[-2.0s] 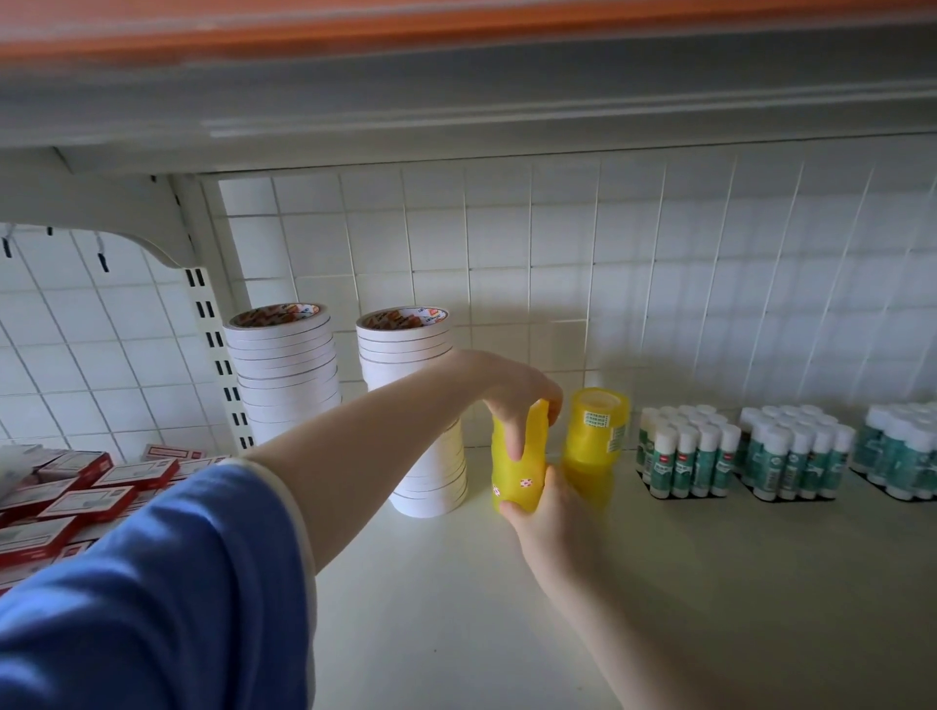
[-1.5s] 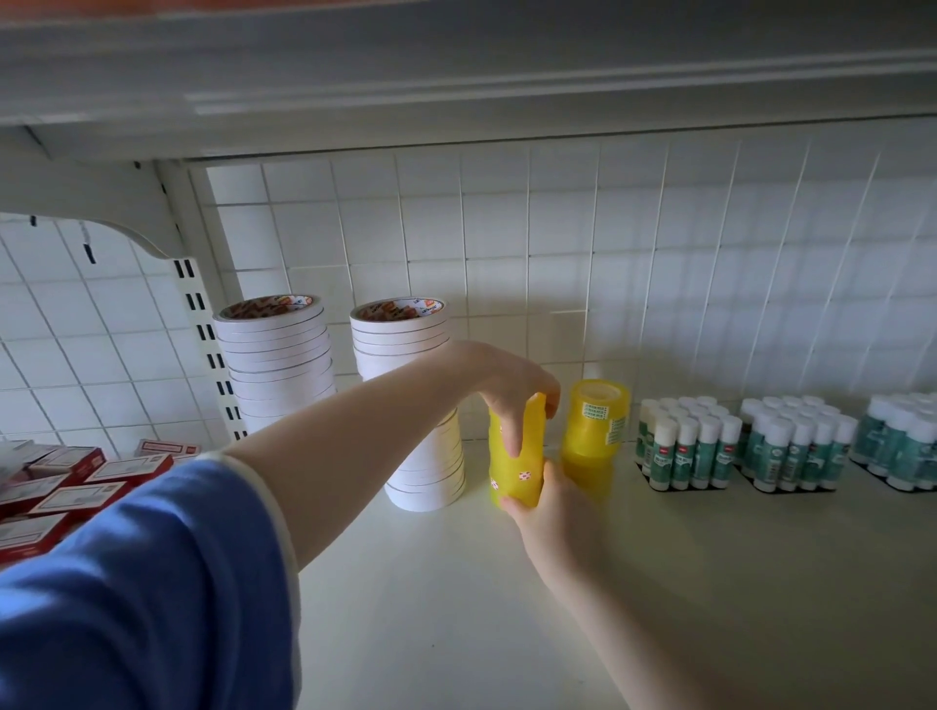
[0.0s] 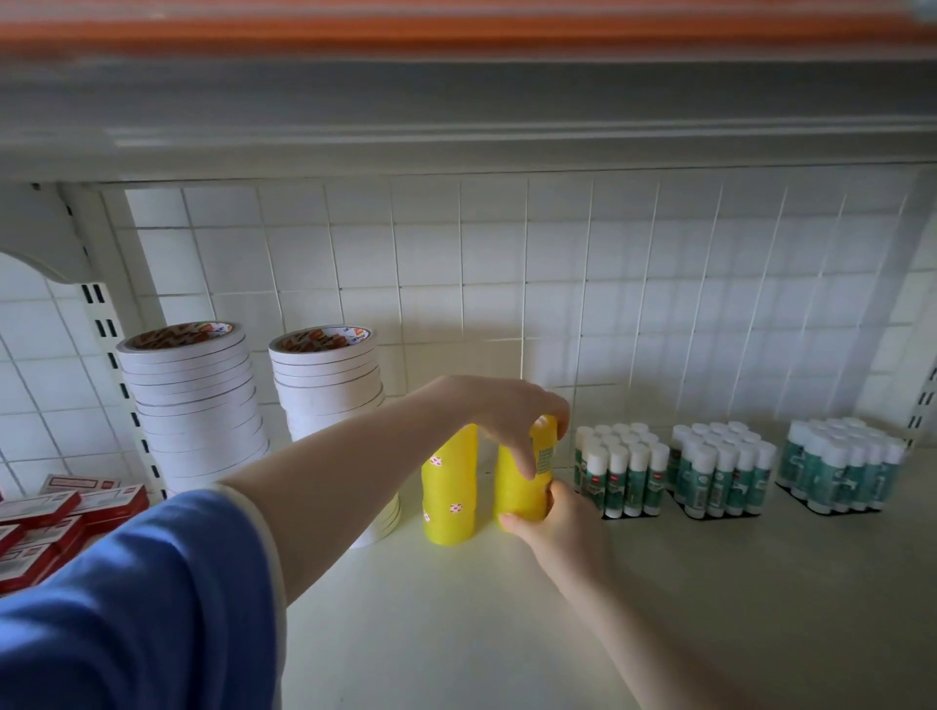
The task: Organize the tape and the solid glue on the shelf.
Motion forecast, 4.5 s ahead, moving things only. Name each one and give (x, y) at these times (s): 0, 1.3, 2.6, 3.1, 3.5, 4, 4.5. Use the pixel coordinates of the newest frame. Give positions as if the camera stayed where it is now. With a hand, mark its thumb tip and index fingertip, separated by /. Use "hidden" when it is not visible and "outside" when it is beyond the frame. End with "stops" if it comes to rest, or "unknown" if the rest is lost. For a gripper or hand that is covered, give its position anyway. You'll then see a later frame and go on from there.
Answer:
yellow tape stack with green labels: (524, 471) (527, 474) (530, 474) (536, 468) (545, 469) stops
left hand: (536, 474)/(558, 431) (517, 508)/(512, 415) (544, 548)/(498, 494) (539, 529)/(503, 486) (547, 528)/(512, 483) (565, 516)/(519, 479) (563, 510)/(519, 487)
right hand: (497, 511)/(530, 503) (583, 541)/(587, 508) (539, 463)/(514, 424) (542, 470)/(551, 437) (550, 462)/(547, 441) (565, 471)/(568, 443) (557, 472)/(566, 444)

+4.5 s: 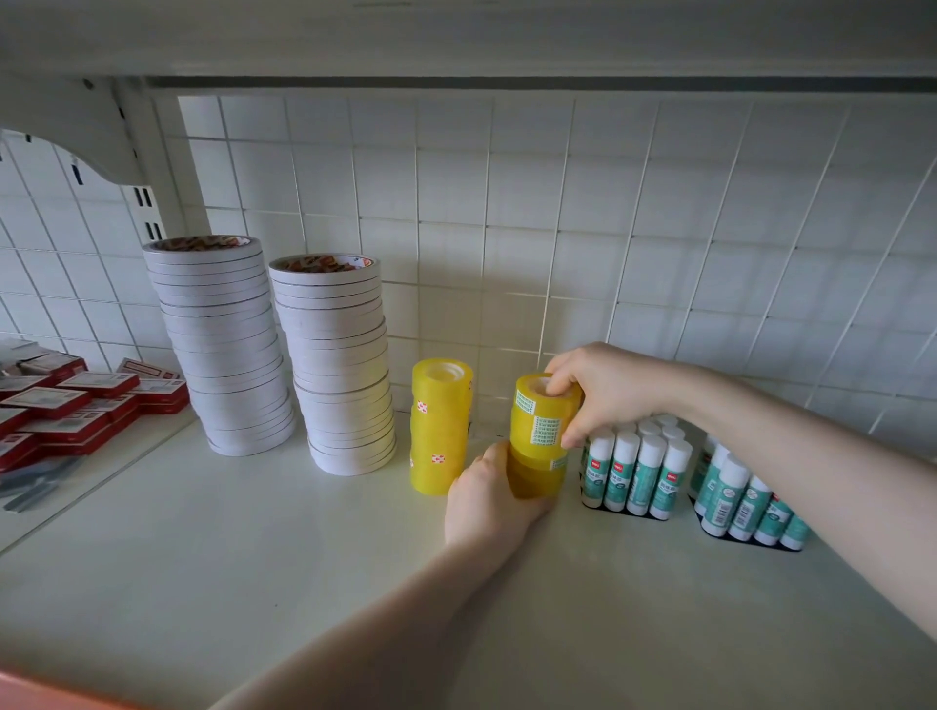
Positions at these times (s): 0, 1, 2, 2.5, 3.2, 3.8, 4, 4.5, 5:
left hand: (557, 488)/(517, 454) (567, 455)/(517, 426) (572, 446)/(522, 433) (564, 452)/(523, 414) (572, 450)/(536, 423) stops
right hand: (552, 445)/(568, 418) (536, 430)/(536, 401) (544, 422)/(529, 388) (547, 421)/(531, 389) (556, 435)/(543, 400) (567, 422)/(546, 397) (566, 421)/(552, 401) (559, 429)/(554, 404) (557, 430)/(552, 405)

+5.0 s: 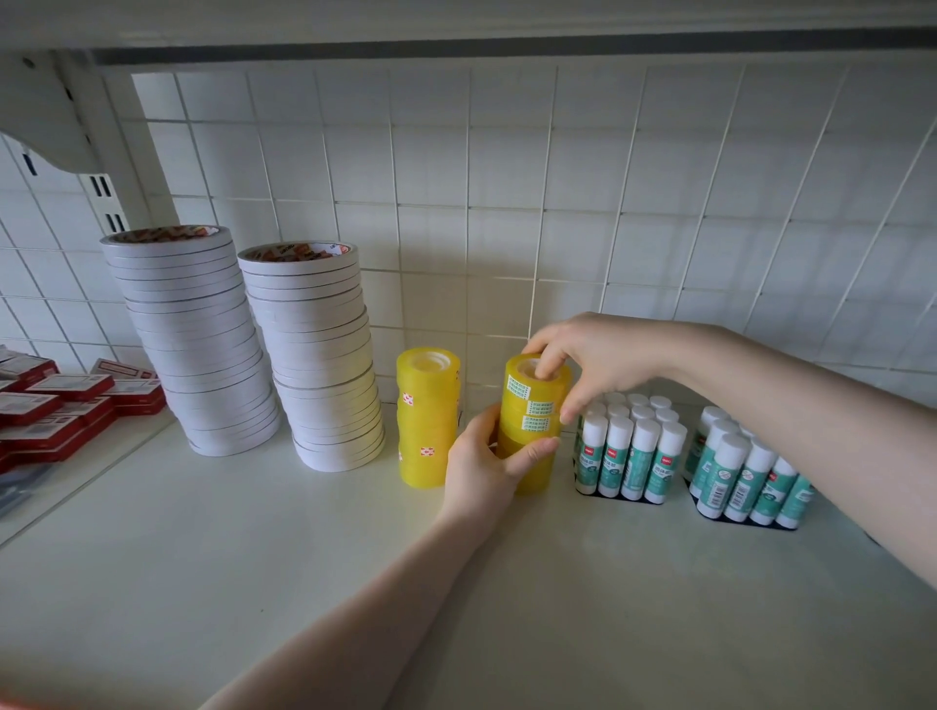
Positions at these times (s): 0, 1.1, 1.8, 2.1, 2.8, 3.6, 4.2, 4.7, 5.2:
left hand: (560, 440)/(526, 411) (508, 484)/(471, 455) (442, 464)/(414, 437) (448, 459)/(417, 438) (454, 444)/(423, 432) (454, 447)/(423, 433) (454, 448)/(421, 435) (445, 459)/(401, 415) (432, 488)/(377, 439)
right hand: (548, 418)/(542, 392) (530, 385)/(508, 366) (449, 398)/(427, 368) (445, 399)/(435, 371) (431, 404)/(426, 377) (433, 401)/(398, 332) (437, 400)/(400, 348) (445, 397)/(411, 327) (519, 367)/(527, 328)

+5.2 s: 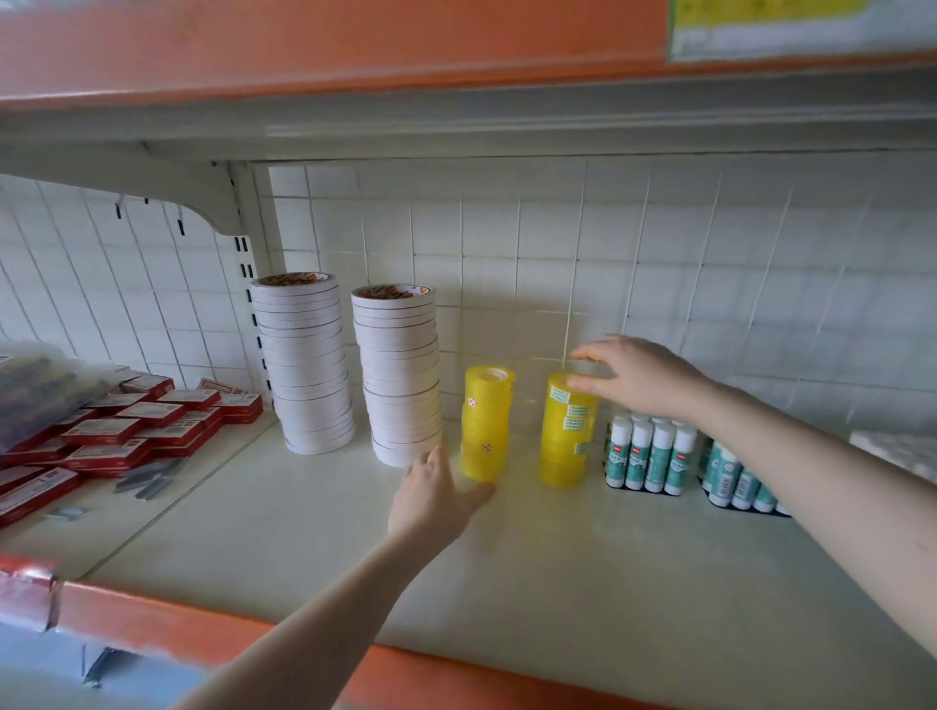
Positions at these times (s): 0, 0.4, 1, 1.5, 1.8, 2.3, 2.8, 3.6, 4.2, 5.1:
tray of green-white glue sticks: (747, 480) (747, 480) (747, 480) (747, 480) (747, 480) (747, 480) (746, 468) (766, 472) stops
left hand: (492, 476)/(444, 439) (542, 517)/(488, 469) (642, 526)/(582, 479) (641, 520)/(582, 477) (644, 521)/(583, 479) (658, 523)/(605, 481) (734, 529)/(688, 491) (720, 562)/(694, 529) (794, 542)/(754, 507) (769, 531)/(730, 492)
right hand: (562, 379)/(566, 350) (663, 433)/(664, 410) (690, 439)/(673, 387) (669, 455)/(646, 412) (671, 459)/(644, 412) (700, 446)/(677, 388) (743, 458)/(717, 412) (795, 442)/(771, 404) (883, 488)/(850, 428) (860, 489)/(832, 429)

